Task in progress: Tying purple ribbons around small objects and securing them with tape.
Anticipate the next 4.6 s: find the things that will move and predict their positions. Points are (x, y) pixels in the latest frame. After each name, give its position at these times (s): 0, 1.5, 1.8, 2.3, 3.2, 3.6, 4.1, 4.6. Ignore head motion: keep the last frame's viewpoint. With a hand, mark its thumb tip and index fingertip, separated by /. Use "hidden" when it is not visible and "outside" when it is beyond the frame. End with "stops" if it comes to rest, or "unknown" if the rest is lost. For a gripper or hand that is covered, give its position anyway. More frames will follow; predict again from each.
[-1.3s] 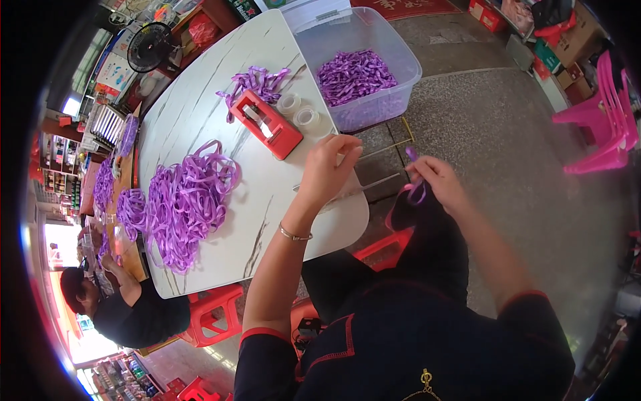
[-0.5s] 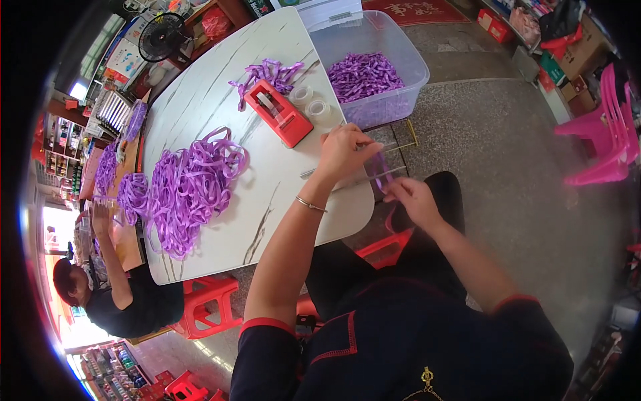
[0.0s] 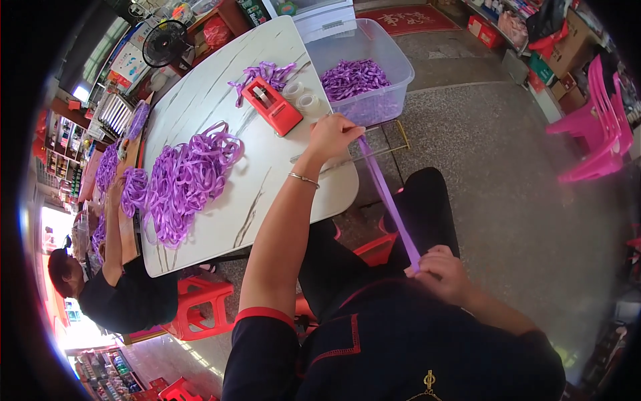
purple ribbon: (389, 200) (347, 99) (354, 121) (371, 168) (377, 166) (361, 128) (371, 155) (369, 154)
left hand: (362, 132)/(355, 133) (355, 135)/(350, 136) (350, 126)/(346, 128) (362, 138)/(356, 137) (365, 143)/(359, 138) (353, 130)/(348, 128) (363, 137)/(358, 134) (368, 152)/(357, 140)
right hand: (416, 277)/(412, 274) (327, 33)/(317, 48) (336, 68)/(330, 79) (384, 192)/(379, 199) (397, 190)/(387, 190) (354, 96)/(346, 107) (364, 138)/(363, 147) (374, 167)/(372, 167)

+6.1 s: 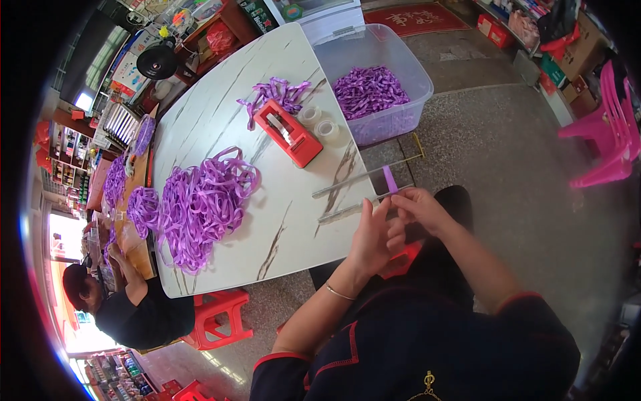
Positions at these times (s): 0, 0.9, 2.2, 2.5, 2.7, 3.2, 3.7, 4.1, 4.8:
piece of clear tape: hidden hidden (379, 172) hidden hidden hidden hidden hidden (402, 174)
right hand: (394, 195)/(393, 206) (296, 129)/(301, 129) (384, 168)/(395, 169) (395, 182)/(401, 176) (397, 181)/(405, 173) (410, 168)/(405, 176) (387, 185)/(374, 184) (393, 178)/(389, 182) (404, 163)/(401, 180)

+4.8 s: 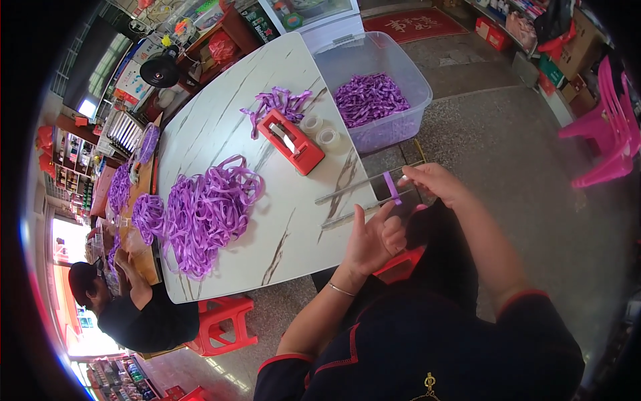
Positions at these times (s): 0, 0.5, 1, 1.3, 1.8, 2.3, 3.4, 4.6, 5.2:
purple ribbon: (393, 187) (393, 188) (393, 188) (392, 189) (391, 189) (393, 190) (394, 189) (424, 194) (378, 208)
left hand: (359, 203)/(400, 201) (358, 203)/(401, 200) (359, 203)/(401, 200) (358, 204)/(401, 201) (358, 202)/(405, 201) (359, 203)/(402, 200) (359, 201)/(404, 200) (399, 216)/(398, 185) (368, 215)/(368, 197)
right hand: (404, 169)/(402, 186) (403, 179)/(401, 184) (403, 177)/(404, 180) (404, 179)/(402, 186) (380, 189)/(375, 194) (402, 172)/(397, 185) (394, 188)/(390, 190) (422, 184)/(416, 200) (386, 221)/(378, 190)

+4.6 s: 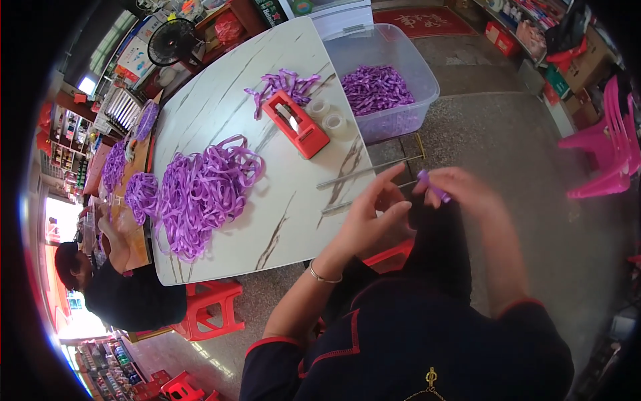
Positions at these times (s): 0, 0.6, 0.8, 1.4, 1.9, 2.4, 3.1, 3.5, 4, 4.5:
purple ribbon: (432, 186) (388, 195) (383, 193) (299, 126) hidden hidden hidden hidden hidden hidden
purple ribbon: hidden hidden hidden hidden hidden hidden hidden hidden (169, 110) (119, 137)
left hand: (407, 205)/(407, 175) (376, 201)/(378, 183) (369, 200)/(371, 183) (291, 136)/(291, 122) (254, 141)/(248, 141) (230, 143)/(229, 148) (238, 151)/(234, 152) (214, 139)/(217, 144) (119, 77)/(136, 74) (68, 94)/(80, 93)
right hand: (431, 176)/(423, 192) (395, 208)/(390, 177) (387, 204)/(382, 180) (362, 226)/(362, 220) (351, 245)/(353, 241) stops

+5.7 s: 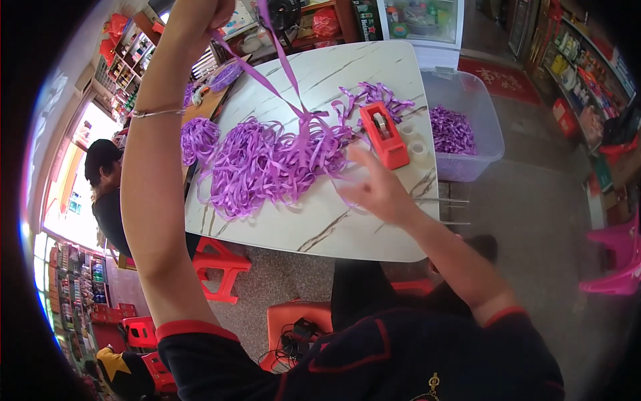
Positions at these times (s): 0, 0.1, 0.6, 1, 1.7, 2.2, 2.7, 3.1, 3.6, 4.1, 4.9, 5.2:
purple ribbon: (285, 70) (288, 70) (253, 79) (236, 70) (195, 77) (249, 73) (346, 112) (453, 164) (474, 216) (490, 242) (485, 222) (482, 237)
left hand: outside outside (167, 13)/(192, 4) (153, 8)/(168, 4) unknown
right hand: (345, 198)/(355, 157) (311, 158)/(334, 124) (309, 141)/(311, 144) (341, 145)/(339, 150) (363, 167)/(363, 157) (295, 140)/(300, 141) (352, 157)/(357, 139) (456, 185)/(437, 180) (498, 210)/(490, 213) (508, 242)/(500, 232) (501, 230)/(501, 215) (469, 255)/(461, 251)

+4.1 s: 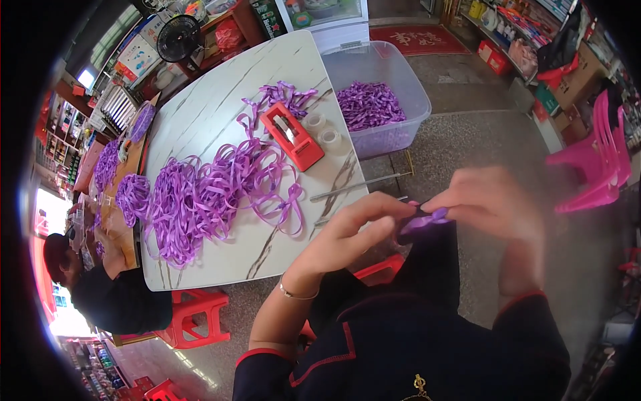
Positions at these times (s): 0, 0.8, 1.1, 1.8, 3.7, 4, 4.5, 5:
purple ribbon: (426, 220) (419, 195) (421, 211) (404, 202) (415, 205) (393, 177) (387, 200) (401, 243)
left hand: (395, 227)/(408, 208) (420, 202)/(427, 198) (423, 198)/(428, 196) (326, 172)/(341, 194) (373, 172)/(374, 166) (375, 169)/(376, 166) (383, 177)/(376, 172) (381, 174)/(373, 171)
right hand: (448, 214)/(434, 206) (441, 198)/(436, 181) (412, 234)/(402, 233) (455, 245)/(451, 236) (420, 193)/(418, 196) (392, 190)/(388, 191) (398, 216)/(393, 217) (419, 314)/(417, 310)

